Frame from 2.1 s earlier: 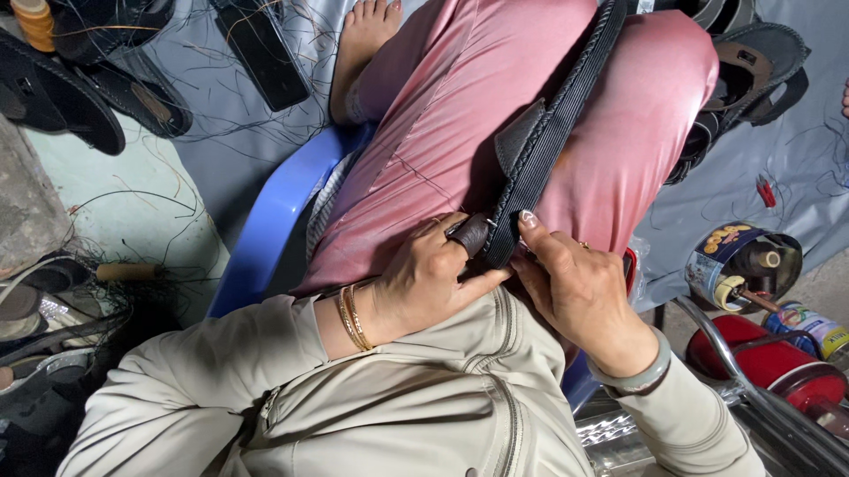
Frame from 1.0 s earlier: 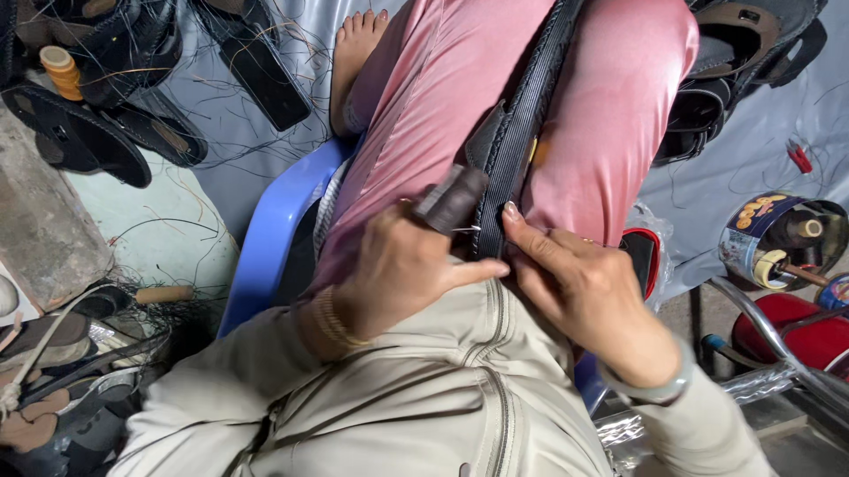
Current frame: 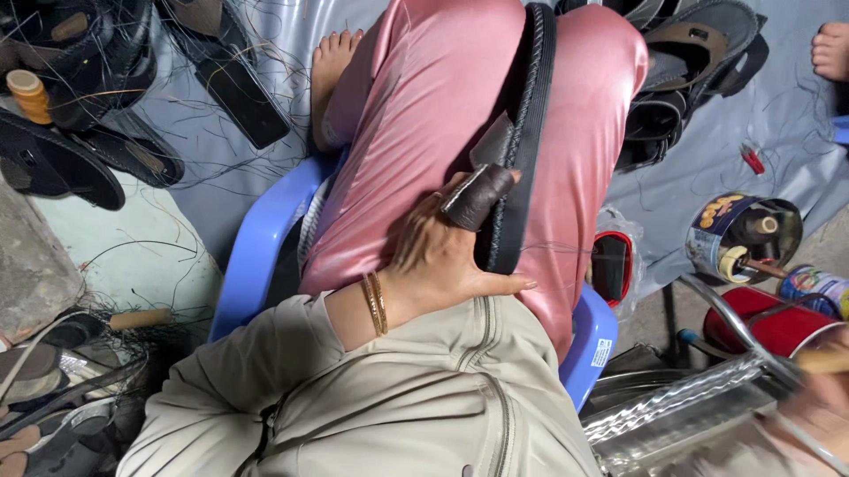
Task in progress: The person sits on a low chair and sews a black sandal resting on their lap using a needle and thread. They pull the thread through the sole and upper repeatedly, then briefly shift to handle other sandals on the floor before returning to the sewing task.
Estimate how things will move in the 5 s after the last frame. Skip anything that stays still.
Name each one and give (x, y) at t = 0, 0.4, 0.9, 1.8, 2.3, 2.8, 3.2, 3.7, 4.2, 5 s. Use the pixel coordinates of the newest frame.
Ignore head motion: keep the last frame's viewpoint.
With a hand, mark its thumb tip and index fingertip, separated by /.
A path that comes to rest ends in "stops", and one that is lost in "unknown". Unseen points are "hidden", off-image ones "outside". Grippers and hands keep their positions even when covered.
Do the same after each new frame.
black sandal with gray strap: (515, 139) (530, 138) (526, 144) (520, 149) (522, 150) (522, 148) (522, 150) (512, 143) (526, 121) (688, 124)
wooden-handled sewing awl: (820, 360) (623, 277) (610, 285) (566, 278) (565, 269) (575, 257) (600, 267) (582, 282) (680, 256) (755, 207)
left hand: (526, 288)/(511, 174) (551, 289)/(545, 182) (541, 259)/(541, 191) (541, 287)/(550, 184) (540, 285)/(548, 179) (535, 264)/(547, 181) (533, 258)/(547, 187) (544, 261)/(538, 208) (559, 280)/(563, 227) (437, 182)/(432, 165)
right hand: (838, 312)/(832, 321) (587, 262)/(583, 278) (632, 248)/(617, 266) (563, 301)/(559, 262) (558, 286)/(554, 257) (595, 278)/(569, 248) (568, 253)/(567, 251) (568, 264)/(597, 299) (658, 222)/(651, 197) (822, 139)/(841, 133)

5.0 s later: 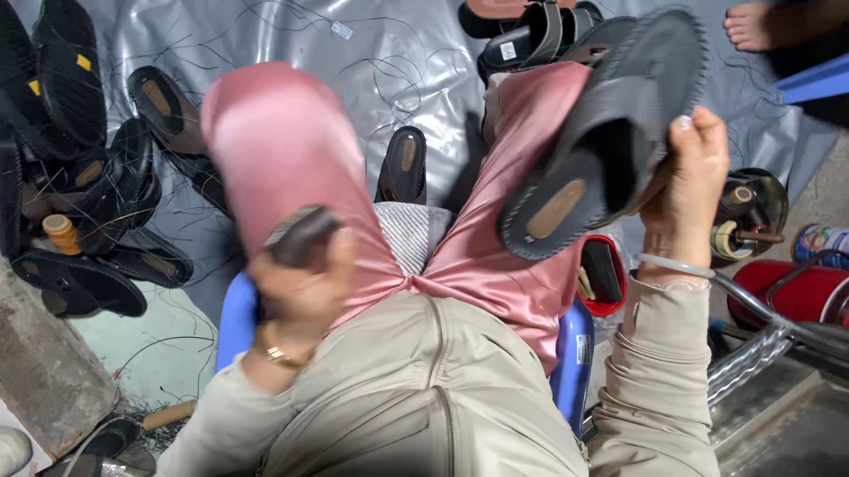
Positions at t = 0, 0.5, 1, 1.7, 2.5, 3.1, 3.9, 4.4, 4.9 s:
black sandal with gray strap: (604, 133) (755, 60) outside outside stops
wooden-handled sewing awl: (653, 188) (755, 136) (657, 18) (661, 0) (665, 79) (652, 87) (639, 96) (644, 104) (655, 125)
black sandal with brown strap: (403, 170) (403, 170) (403, 170) (403, 170) (436, 141) (280, 14) (286, 16) outside (361, 101)
black flip-flop with brown buckled strap: (604, 40) (604, 40) (604, 40) (604, 40) (604, 40) outside outside stops
black flip-flop with black strap: (653, 63) (653, 63) (653, 63) (653, 63) (653, 63) (653, 57) (653, 50) (667, 1) outside
left hand: (345, 228)/(341, 216) (339, 165)/(329, 137) (318, 82)/(313, 78) (456, 143)/(441, 118) (432, 144)/(423, 149) outside/(220, 8) outside/(245, 5) outside (355, 137)/(342, 115)
right hand: (677, 122)/(692, 113) (831, 88)/(832, 92) outside outside (651, 59)/(661, 63) outside (626, 83)/(631, 96) (681, 1)/(672, 28) (683, 16)/(659, 12)

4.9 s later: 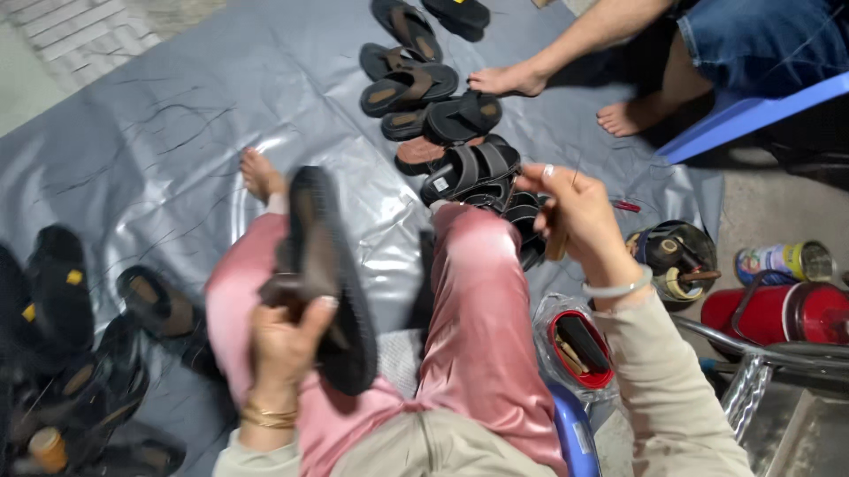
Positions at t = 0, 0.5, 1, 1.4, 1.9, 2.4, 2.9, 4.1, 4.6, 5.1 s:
wooden-handled sewing awl: (556, 238) (472, 304) (467, 332) (456, 333) (599, 398) (563, 373) (533, 352) (485, 323) (550, 270) (506, 301)
black sandal with brown strap: (329, 278) (394, 369) (406, 357) (408, 341) (404, 326) stops
pair of black sandals with yellow sole stickers: (40, 305) (40, 305) (40, 305) (40, 305) (40, 305) (40, 305) (40, 305) (40, 305) (40, 305) (49, 244)
left hand: (330, 302)/(315, 286) (417, 397)/(398, 383) (413, 413)/(391, 413) (439, 371)/(397, 292) (416, 347)/(400, 297) (405, 378)/(390, 359) (90, 455)/(103, 438) (108, 450)/(80, 467) (85, 311)/outside (48, 279)/(3, 232)
right hand: (543, 169)/(528, 166) (456, 232)/(427, 219) (448, 311)/(432, 296) (431, 349)/(410, 292) (570, 409)/(577, 404) (432, 434)/(431, 430) (527, 365)/(508, 339) (484, 266)/(467, 261) (281, 193)/(281, 180) (488, 274)/(486, 269)

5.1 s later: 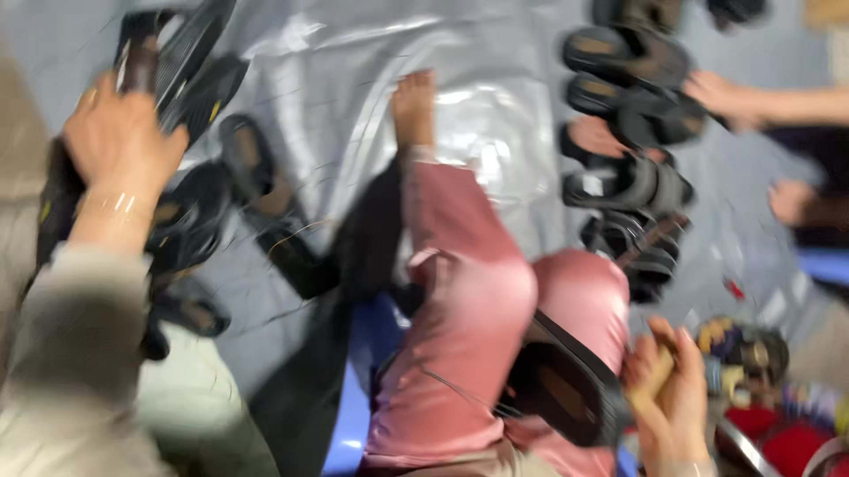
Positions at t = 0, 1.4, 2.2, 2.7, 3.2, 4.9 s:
wooden-handled sewing awl: (653, 375) (627, 432) hidden hidden (640, 444) hidden
pair of black sandals with yellow sole stickers: (179, 73) (707, 223) (707, 223) (707, 223) (707, 223) hidden
pair of black sandals with brown straps: (153, 212) (153, 212) (153, 212) (130, 251) (184, 138) hidden
dark flip-flop with square buckle: (103, 337) (103, 337) (103, 337) (103, 337) (103, 337) (72, 347)
left hand: (181, 128)/(149, 48) (490, 130)/(521, 64) (144, 292)/(110, 290) (126, 272)/(102, 268) (200, 207)/(154, 200) (147, 347)/(112, 350)
right hand: (646, 338)/(638, 327) (641, 395)/(631, 392) (405, 191)/(372, 103) (412, 143)/(397, 98) (671, 397)/(656, 399) (429, 136)/(412, 123)

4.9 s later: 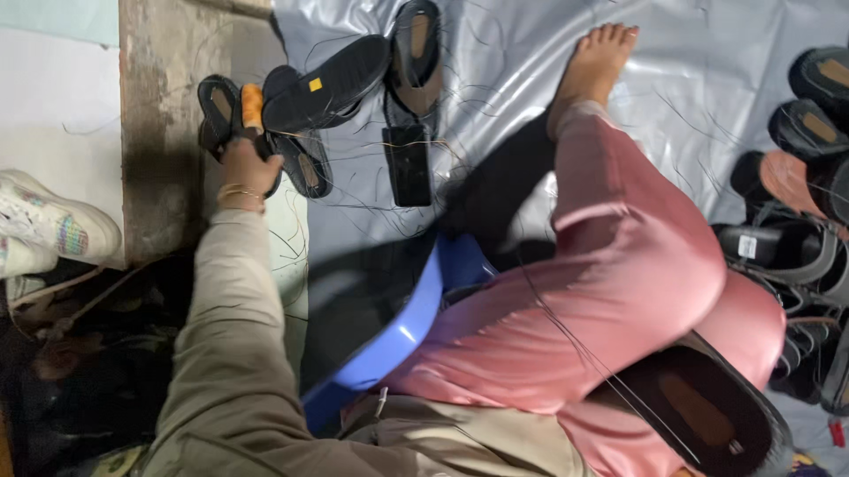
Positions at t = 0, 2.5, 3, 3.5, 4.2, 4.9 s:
wooden-handled sewing awl: hidden outside (695, 475) hidden hidden hidden
dark flip-flop with square buckle: (225, 126) hidden (246, 142) (246, 142) (246, 142) (244, 127)
black flip-flop with brown strap: (415, 66) (415, 66) (415, 66) (386, 80) (333, 117) (305, 123)
left hand: (279, 153)/(255, 140) (790, 86)/(827, 51) (422, 122)/(405, 105) (388, 96)/(379, 88) (319, 126)/(310, 126) (294, 157)/(277, 137)
right hand: (625, 88)/(617, 65) (701, 463)/(693, 461) (741, 460)/(723, 449) (560, 66)/(571, 36) (601, 106)/(589, 45) (555, 110)/(581, 35)

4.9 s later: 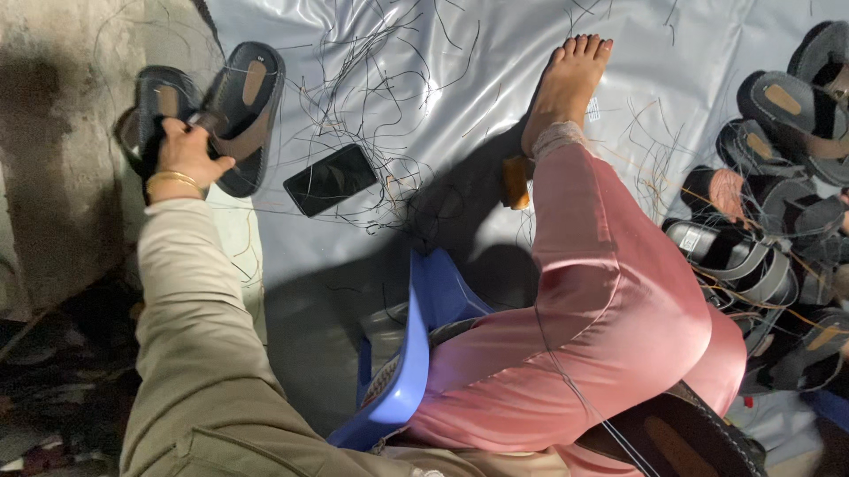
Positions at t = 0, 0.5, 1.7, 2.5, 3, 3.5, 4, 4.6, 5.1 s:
wooden-handled sewing awl: hidden (629, 475) outside outside outside outside outside outside outside
black sandal with brown strap: (677, 440) (677, 440) (677, 440) (677, 440) (677, 440) (677, 440) outside outside outside
dark flip-flop with square buckle: (162, 126) (207, 163) hidden hidden hidden hidden hidden hidden hidden
black flip-flop with brown strap: (243, 119) (258, 95) hidden hidden hidden hidden hidden hidden hidden
black smartphone: (330, 180) (330, 180) (330, 180) (330, 180) (405, 139) (378, 179) stops
left hand: (233, 163)/(208, 137) (242, 125)/(212, 112) outside (339, 190)/(329, 171) (427, 163)/(410, 128) (564, 310)/(546, 268) (651, 472)/(741, 474) outside outside
right hand: (534, 117)/(568, 40) (651, 260)/(658, 255) outside (703, 466)/(699, 440) unknown

